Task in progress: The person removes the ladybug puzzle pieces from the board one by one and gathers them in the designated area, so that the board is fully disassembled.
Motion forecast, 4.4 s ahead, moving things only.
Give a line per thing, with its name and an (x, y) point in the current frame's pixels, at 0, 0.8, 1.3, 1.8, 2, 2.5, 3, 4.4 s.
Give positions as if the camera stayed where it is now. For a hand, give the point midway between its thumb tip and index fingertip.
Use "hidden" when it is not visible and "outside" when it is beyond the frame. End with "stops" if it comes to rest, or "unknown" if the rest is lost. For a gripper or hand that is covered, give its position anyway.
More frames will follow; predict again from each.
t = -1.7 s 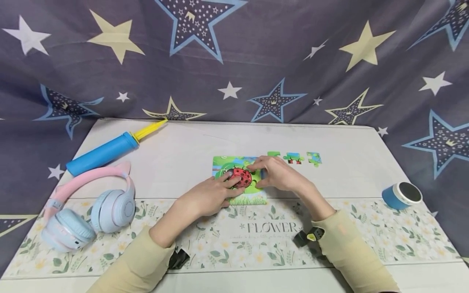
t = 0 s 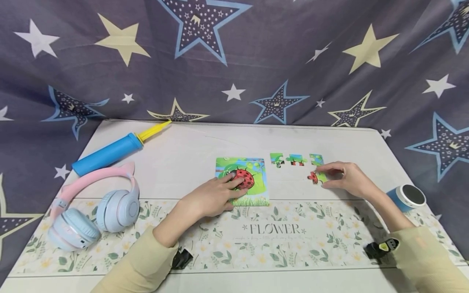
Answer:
right hand: (313, 178) (294, 152) (257, 154) (235, 173) (234, 177) stops

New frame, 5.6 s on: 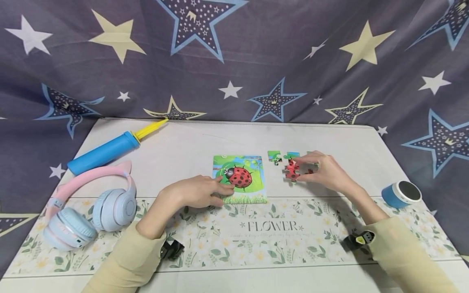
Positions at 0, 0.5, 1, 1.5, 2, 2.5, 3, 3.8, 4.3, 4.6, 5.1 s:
ladybug face puzzle piece: (224, 174) (224, 174) (224, 174) (224, 174) (224, 174) (224, 175) (224, 175) (225, 173) (236, 167) (264, 164) (280, 173)
left hand: (225, 197) (224, 198) (224, 198) (226, 197) (217, 201) stops
right hand: (290, 169) (294, 172) (294, 168) (268, 149) (226, 170) (222, 184) (221, 179) (221, 179) (237, 166) (259, 166) (274, 176)

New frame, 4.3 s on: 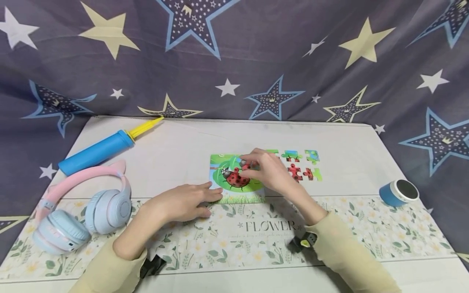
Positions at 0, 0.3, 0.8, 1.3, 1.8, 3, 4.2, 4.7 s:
ladybug face puzzle piece: (234, 167) (262, 164) (278, 173) stops
right hand: (235, 166) (257, 166) (272, 175) (272, 173) (256, 174) (247, 188) (247, 189) (257, 184)

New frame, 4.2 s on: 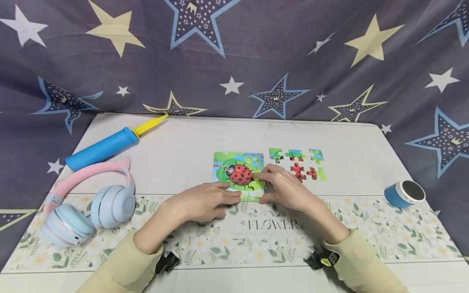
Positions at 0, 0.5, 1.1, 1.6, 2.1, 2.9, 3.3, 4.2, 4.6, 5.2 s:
light green corner puzzle piece: (254, 187) (265, 184) (319, 188) stops
right hand: (250, 188) (260, 182) (314, 188) (318, 190) (301, 169) (236, 182) (236, 187) (234, 192) stops

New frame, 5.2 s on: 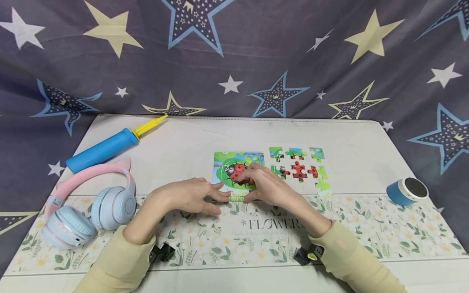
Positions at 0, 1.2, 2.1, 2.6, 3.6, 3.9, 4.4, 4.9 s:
green leaf edge puzzle piece: (240, 188) (303, 188) stops
pale blue and green corner puzzle piece: hidden hidden hidden (221, 188) (222, 189) (222, 189) (221, 188) (241, 184)
left hand: (222, 205) (221, 205) (222, 203) (214, 179) stops
right hand: (234, 191) (297, 190) (281, 168) (231, 181) (221, 187) (221, 187) (219, 188) (236, 182)

